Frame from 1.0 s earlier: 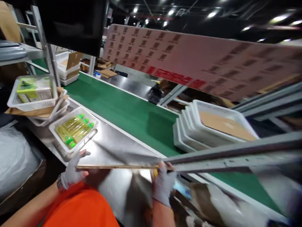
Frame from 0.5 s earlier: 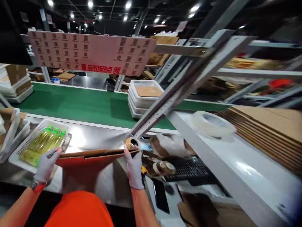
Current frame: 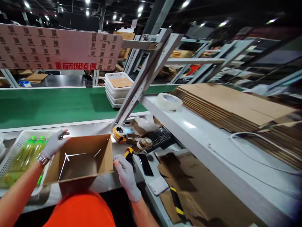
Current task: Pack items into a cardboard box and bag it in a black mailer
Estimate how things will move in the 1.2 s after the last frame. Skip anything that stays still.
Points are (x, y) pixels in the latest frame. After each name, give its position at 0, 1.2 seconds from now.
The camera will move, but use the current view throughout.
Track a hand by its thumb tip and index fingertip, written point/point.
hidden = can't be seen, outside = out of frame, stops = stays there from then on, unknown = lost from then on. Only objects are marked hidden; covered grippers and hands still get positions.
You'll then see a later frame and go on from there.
brown cardboard box: (81, 164) (94, 164)
left hand: (72, 136)/(69, 131) (84, 168)/(79, 154)
right hand: (114, 160)/(112, 164) (102, 149)/(97, 153)

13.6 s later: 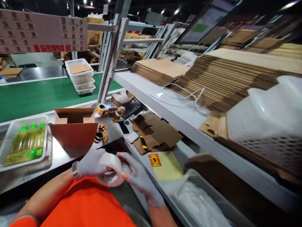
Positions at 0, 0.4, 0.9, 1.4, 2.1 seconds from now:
clear packing tape roll: (111, 170) (113, 179) (107, 178) (104, 176) (106, 174)
left hand: (110, 169)/(106, 162) (115, 179)/(108, 171) (108, 180)/(101, 172) (106, 179)/(100, 170) (107, 175)/(101, 167)

